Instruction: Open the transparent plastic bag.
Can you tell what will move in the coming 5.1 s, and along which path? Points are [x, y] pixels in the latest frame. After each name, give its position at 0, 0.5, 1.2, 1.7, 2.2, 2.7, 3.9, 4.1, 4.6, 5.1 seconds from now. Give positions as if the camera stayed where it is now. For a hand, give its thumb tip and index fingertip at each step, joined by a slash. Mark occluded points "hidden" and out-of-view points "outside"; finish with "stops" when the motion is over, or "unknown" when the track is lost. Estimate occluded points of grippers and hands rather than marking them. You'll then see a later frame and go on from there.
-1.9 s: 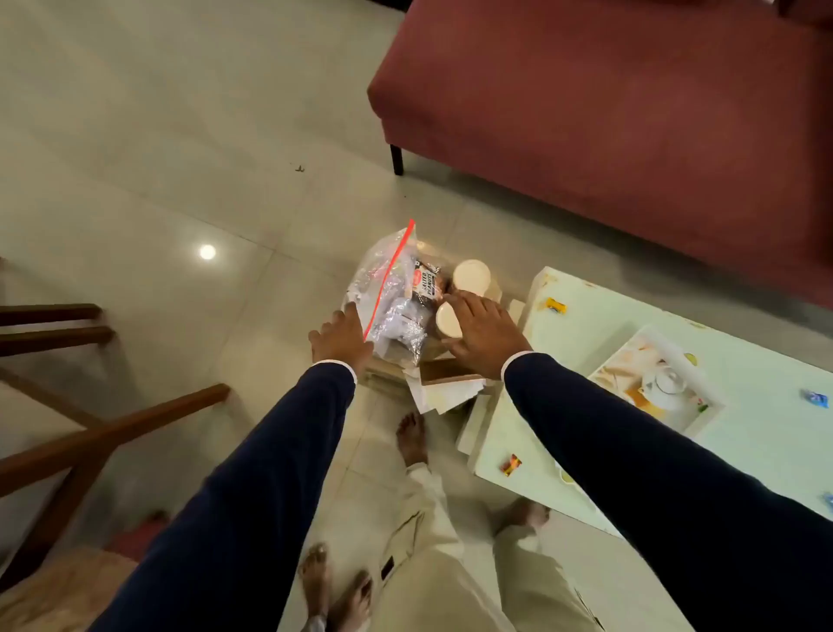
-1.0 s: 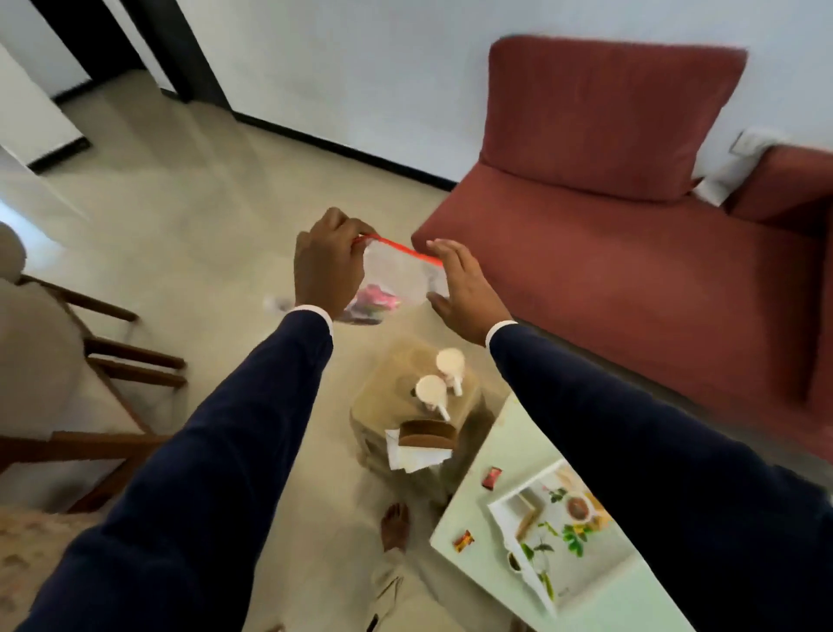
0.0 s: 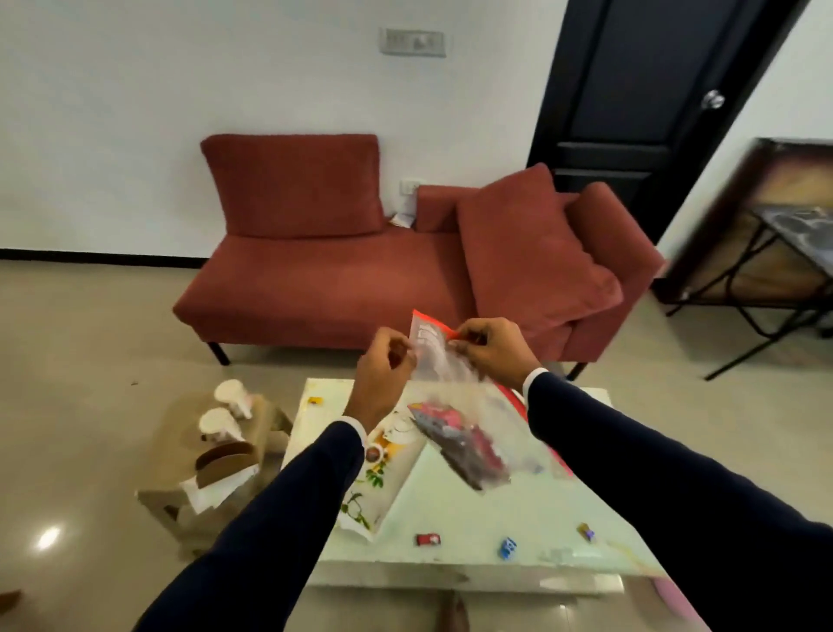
clear zip bag with red seal: [471, 410] [522, 469] [613, 423] [578, 410] [590, 410] [578, 409] [579, 417] stops
left hand: [416, 356]/[410, 350] [518, 375]/[512, 377] [574, 360]/[583, 359] [557, 349]/[562, 347] [558, 347]/[554, 342] [556, 352]/[552, 344] [562, 351]/[559, 344] [559, 353]/[560, 346] [568, 351]/[562, 348] [560, 347]/[563, 343]
right hand: [451, 348]/[454, 350] [520, 390]/[519, 386] [587, 365]/[579, 363] [568, 354]/[563, 353] [560, 353]/[557, 351] [562, 352]/[560, 353] [568, 350]/[567, 353] stops

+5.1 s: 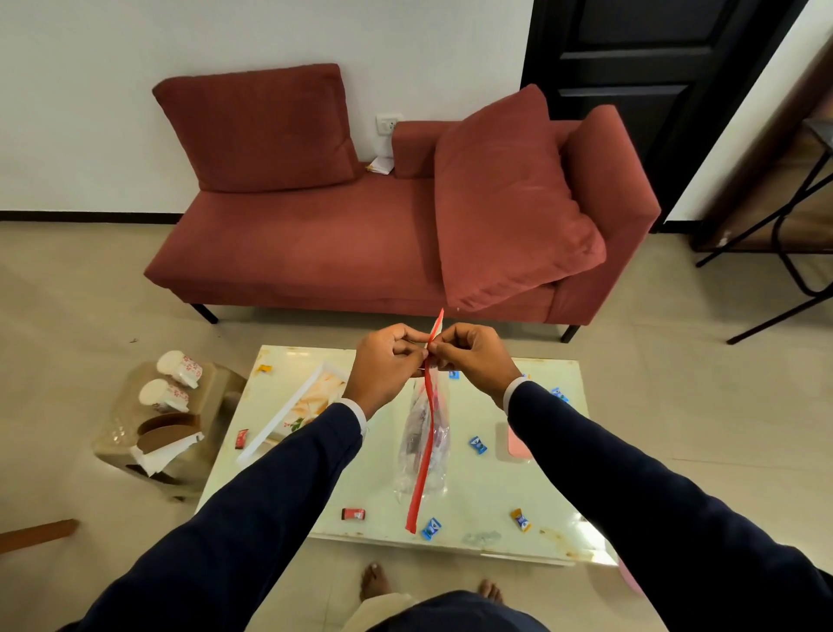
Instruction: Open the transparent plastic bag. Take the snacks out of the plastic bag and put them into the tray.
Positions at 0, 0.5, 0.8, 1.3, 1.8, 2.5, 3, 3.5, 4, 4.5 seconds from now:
clear zip bag with red seal: [424, 433] [429, 433] [421, 436] [410, 430] [407, 421] [417, 418] [406, 377] [393, 354] [302, 367] [198, 265]
left hand: [423, 349]/[428, 343] [427, 357]/[420, 347] [429, 358]/[422, 346] [425, 360]/[423, 339] [424, 356]/[428, 327] [406, 339]/[400, 339] [366, 324]/[392, 296] [328, 330]/[350, 277] [246, 374]/[255, 374] [167, 331]/[215, 338]
right hand: [433, 345]/[433, 350] [424, 353]/[425, 357] [429, 355]/[427, 359] [414, 347]/[427, 359] [423, 350]/[429, 358] [430, 337]/[436, 339] [443, 344]/[427, 329] [409, 402]/[401, 362] [302, 312]/[290, 323] [166, 231]/[146, 224]

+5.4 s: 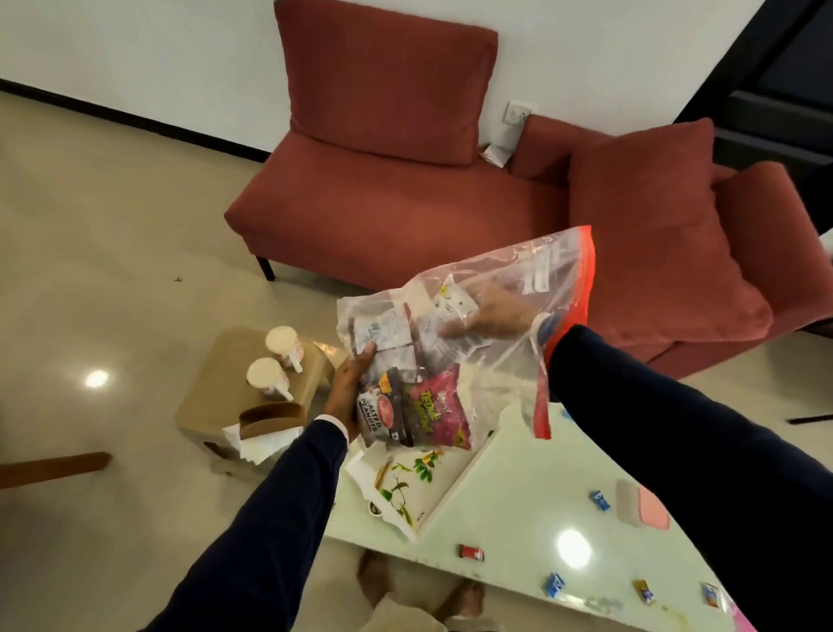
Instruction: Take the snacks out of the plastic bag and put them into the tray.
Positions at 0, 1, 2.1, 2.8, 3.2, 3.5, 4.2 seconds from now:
clear zip bag with red seal: [462, 332] [402, 338] [365, 367] [451, 409] [438, 425] [437, 417] [436, 435]
pink snack packet: [449, 305] [472, 412] [453, 382] stops
pink snack packet: [436, 409] [389, 389] [352, 425] [424, 449] [420, 457] stops
brown aloo bhujia packet: [384, 339] [337, 357] [296, 391] [384, 402] [379, 401] [373, 400] [380, 406]
black salted peanuts packet: [381, 413] [343, 405] [308, 444] [387, 455] [381, 461] [379, 457] [378, 464]
left hand: [378, 350]/[391, 354] [338, 384]/[347, 380] [307, 411]/[303, 422] [386, 410]/[386, 412] [379, 416]/[376, 413] [375, 415]/[373, 410] [379, 420]/[380, 418]
right hand: [437, 324]/[450, 314] [475, 431]/[467, 426] [475, 364]/[476, 360] [495, 413]/[489, 403] [499, 431]/[480, 402] [486, 432]/[471, 423] [432, 445]/[421, 435]

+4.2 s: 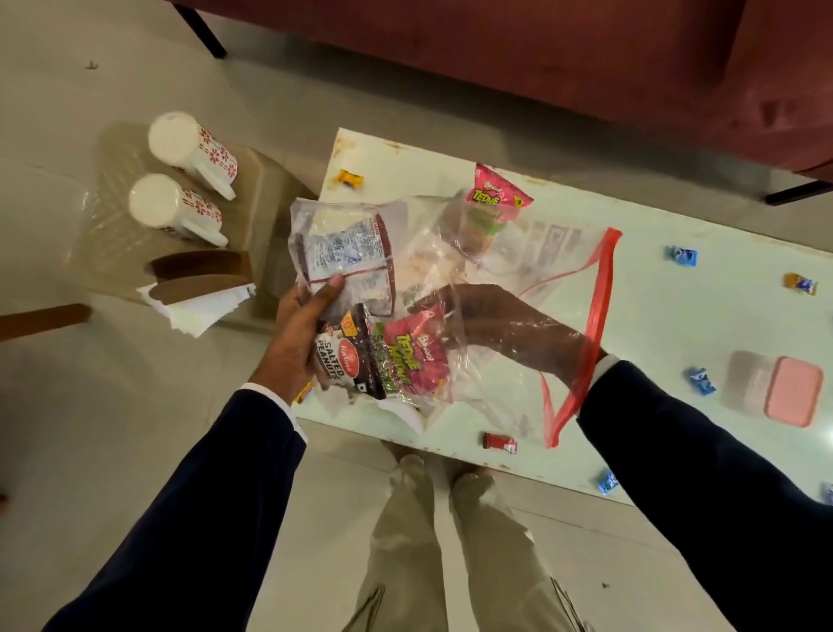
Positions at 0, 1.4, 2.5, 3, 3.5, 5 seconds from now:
clear zip bag with red seal: [449, 306] [350, 257] [412, 293] [444, 330] [462, 349] [270, 270]
pink snack packet: [414, 352] [533, 260] [538, 247] stops
brown aloo bhujia packet: [346, 258] [245, 239] [303, 271] [350, 288] [392, 303] [448, 241]
black salted peanuts packet: [348, 354] [284, 323] [342, 353] [365, 374] [373, 400] [242, 346]
left hand: [345, 284]/[349, 278] [245, 266]/[282, 264] [304, 289]/[311, 281] [310, 290]/[340, 285] [348, 318]/[364, 323] [187, 303]/[193, 288]
right hand: [436, 331]/[416, 312] [523, 238]/[556, 209] [565, 256]/[540, 243] [427, 315]/[414, 288] [406, 289]/[400, 288] [471, 238]/[467, 237]

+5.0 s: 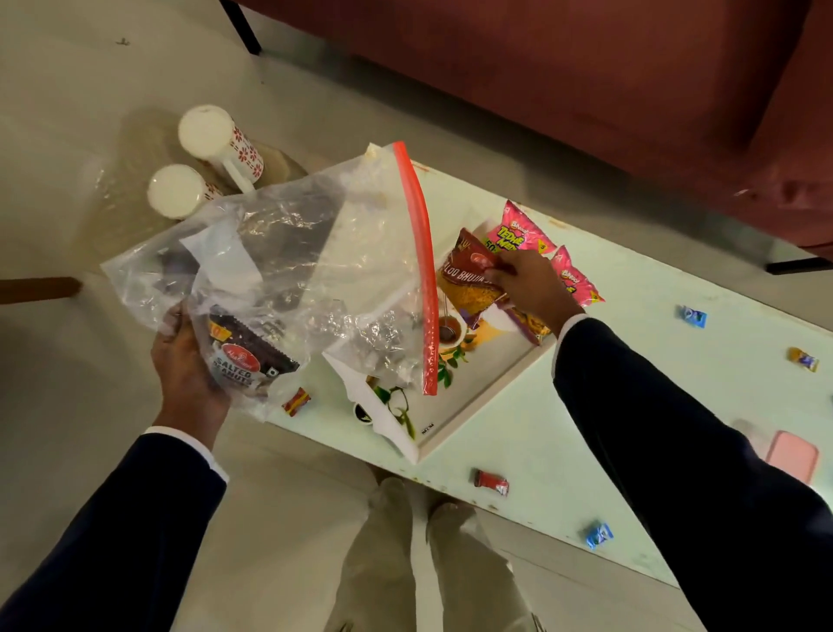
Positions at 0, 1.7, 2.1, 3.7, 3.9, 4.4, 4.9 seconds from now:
clear zip bag with red seal: [286, 280] [421, 338] [405, 347] [434, 339] [385, 292] [302, 273] [295, 293]
black salted peanuts packet: [246, 354] [373, 378] [359, 388] [430, 356] [515, 307] [536, 336] [514, 320]
left hand: [197, 305]/[204, 289] [347, 308]/[365, 310] [327, 313]/[342, 312] [324, 289]/[350, 296] [261, 278]/[282, 285] [208, 255]/[238, 247] [211, 269]/[253, 260]
right hand: [492, 274]/[488, 272] [510, 382]/[495, 351] [500, 395]/[478, 378] [499, 368]/[487, 358] [574, 304]/[548, 304] [545, 299]/[543, 311] [525, 321]/[548, 284]

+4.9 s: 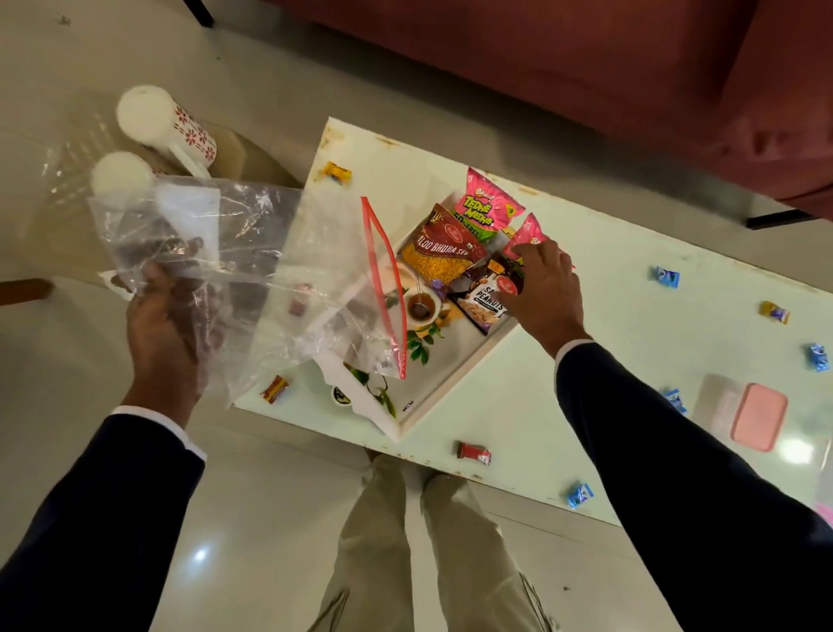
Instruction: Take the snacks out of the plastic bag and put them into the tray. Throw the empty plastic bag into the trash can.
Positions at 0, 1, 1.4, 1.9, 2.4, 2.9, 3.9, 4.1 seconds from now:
clear zip bag with red seal: [254, 280] [437, 334] [524, 318] [790, 628] outside outside [737, 502] [722, 499]
black salted peanuts packet: [487, 293] hidden hidden [502, 309] stops
left hand: [161, 261]/[205, 250] [501, 240]/[555, 290] unknown
right hand: [496, 293]/[517, 255] [465, 475]/[678, 191] [697, 538]/[723, 389] outside outside outside [811, 564]/[809, 535] [813, 572]/[822, 539]

